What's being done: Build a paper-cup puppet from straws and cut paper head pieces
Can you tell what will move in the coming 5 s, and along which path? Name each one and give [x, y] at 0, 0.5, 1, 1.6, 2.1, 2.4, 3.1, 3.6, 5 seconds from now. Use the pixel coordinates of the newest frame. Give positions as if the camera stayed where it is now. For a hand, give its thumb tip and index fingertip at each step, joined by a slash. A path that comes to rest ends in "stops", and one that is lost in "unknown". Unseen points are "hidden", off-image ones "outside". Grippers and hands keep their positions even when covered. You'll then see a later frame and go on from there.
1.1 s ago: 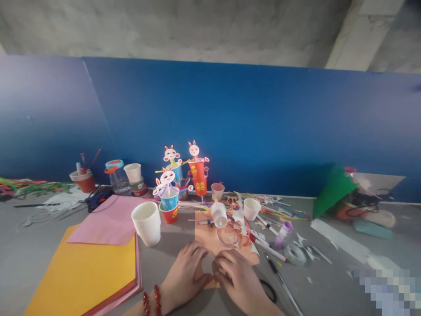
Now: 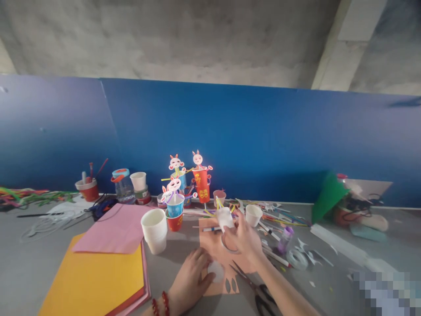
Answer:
white paper cup with yellow straws: [225, 219] [211, 252] [210, 254] [214, 259] [215, 260] [211, 256] [201, 249] [197, 246] [201, 233]
left hand: [211, 274]/[214, 269] [207, 263]/[207, 242] [205, 258]/[208, 241] [208, 268]/[210, 242] [209, 276]/[209, 242] [203, 262]/[208, 240] [198, 248]/[194, 246] [189, 245]/[186, 243] [199, 255]/[206, 237]
right hand: [227, 228]/[235, 213] [212, 271]/[221, 248] [224, 264]/[224, 252] [229, 259]/[227, 260] [229, 263]/[227, 266] [244, 252]/[244, 258] outside/[219, 290] outside/[225, 291] [258, 297]/[247, 283]

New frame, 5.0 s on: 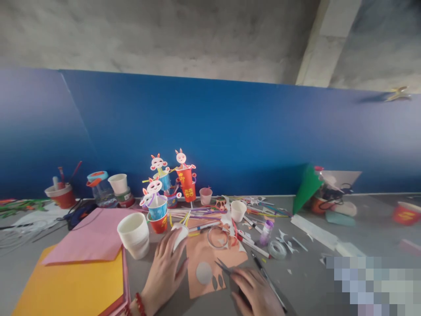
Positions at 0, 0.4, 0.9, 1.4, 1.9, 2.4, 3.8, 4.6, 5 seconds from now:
black-handled scissors: [230, 271] [230, 271] [230, 271] [230, 271] [239, 283] [247, 280] [220, 267] [223, 271] [226, 270]
pink paper strip: [206, 193] [206, 193] [202, 194] [205, 225] [192, 248] [203, 241] [208, 238] [207, 239] [200, 240]
left hand: [182, 257]/[189, 238] [190, 272]/[199, 275] [192, 271]/[198, 277] [185, 261]/[189, 241] [187, 250]/[188, 260] [204, 238]/[202, 250] [212, 238]/[208, 248] [211, 237]/[205, 246] [196, 227]/[200, 234]
right hand: [240, 291]/[229, 279] [228, 236]/[220, 230] [200, 193]/[201, 191] [222, 236]/[212, 231] [245, 279]/[243, 277] [253, 290]/[255, 290] [222, 275]/[222, 288] [225, 278]/[227, 291] [226, 277]/[230, 291]

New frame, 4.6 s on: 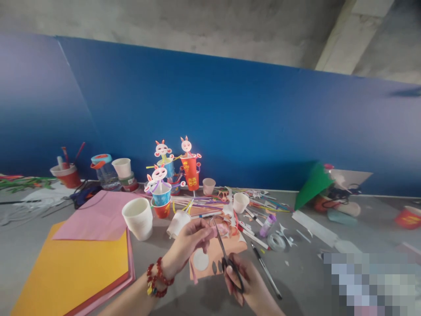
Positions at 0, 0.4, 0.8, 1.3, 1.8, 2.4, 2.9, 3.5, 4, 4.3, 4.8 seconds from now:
black-handled scissors: [226, 260] [229, 259] [231, 255] [227, 262] [229, 263] [230, 264] [231, 263] [234, 267] [235, 274] [230, 283] [233, 271]
pink paper strip: [210, 228] [203, 229] [209, 231] [205, 237] [206, 239] [207, 239] [206, 238] [207, 235] [206, 236] [209, 227] [218, 230]
left hand: [214, 227]/[208, 234] [199, 216]/[203, 223] [213, 235]/[211, 229] [217, 232]/[220, 238] [217, 236]/[219, 239] [217, 237]/[219, 240] [217, 235]/[218, 239] [213, 232]/[216, 236] [206, 226]/[207, 231] [208, 221]/[208, 235] [218, 237]/[214, 242]
right hand: [225, 265]/[226, 276] [227, 264]/[229, 276] [229, 260]/[230, 275] [225, 273]/[224, 282] [228, 274]/[228, 282] [230, 276]/[231, 282] [229, 276]/[231, 282] [231, 278]/[239, 285] [227, 286]/[241, 290] [224, 295]/[238, 298] [233, 279]/[237, 291]

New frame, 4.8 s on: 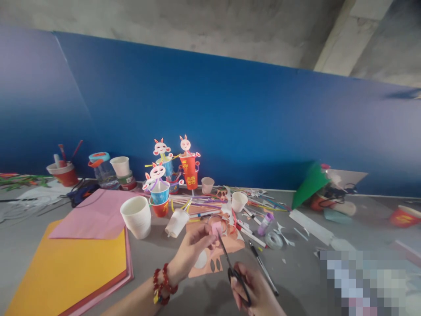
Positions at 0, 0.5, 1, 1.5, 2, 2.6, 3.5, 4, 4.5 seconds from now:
pink paper strip: [216, 228] [219, 227] [224, 231] [229, 236] [224, 235] [217, 225] [225, 229] [222, 227] [221, 229]

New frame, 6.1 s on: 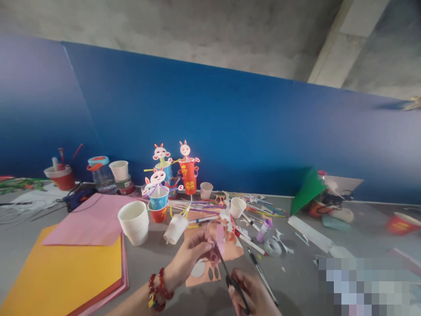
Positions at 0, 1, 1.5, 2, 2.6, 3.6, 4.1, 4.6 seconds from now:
black-handled scissors: [229, 276] [225, 255] [222, 245] [223, 258] [222, 260] [224, 259] [237, 268] [242, 269]
pink paper strip: [220, 234] [210, 229] [212, 231] [214, 232] [214, 233] [213, 233] [214, 236] [214, 236]
left hand: [215, 242]/[211, 247] [209, 241]/[214, 241] [210, 235]/[209, 242] [211, 240]/[210, 244] [212, 239]/[210, 246] [212, 239]/[211, 244] [210, 236]/[212, 238] [213, 240]/[210, 245]

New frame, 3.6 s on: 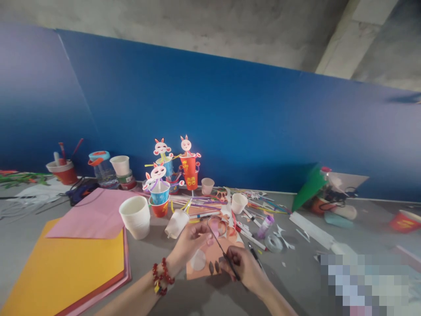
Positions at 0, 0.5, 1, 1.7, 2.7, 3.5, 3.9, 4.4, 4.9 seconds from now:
black-handled scissors: [225, 255] [238, 263] [242, 265] [248, 268] [249, 273] [273, 283] stops
pink paper strip: [214, 228] [215, 231] [215, 232] [222, 246] [221, 236] [229, 229] [225, 228] [222, 231] [221, 235]
left hand: [212, 234]/[212, 239] [211, 231]/[212, 234] [214, 235]/[211, 240] [222, 260]/[223, 263] [220, 248]/[221, 256] [219, 240]/[218, 249] [217, 238]/[216, 246] [220, 238]/[217, 248] [222, 243]/[216, 250]
right hand: [217, 260]/[232, 266] [240, 273]/[246, 274] [242, 272]/[250, 273] [252, 278]/[256, 270] [252, 272]/[254, 268] [223, 243]/[224, 250] [220, 243]/[222, 250] [221, 243]/[220, 250] [221, 246]/[224, 254]

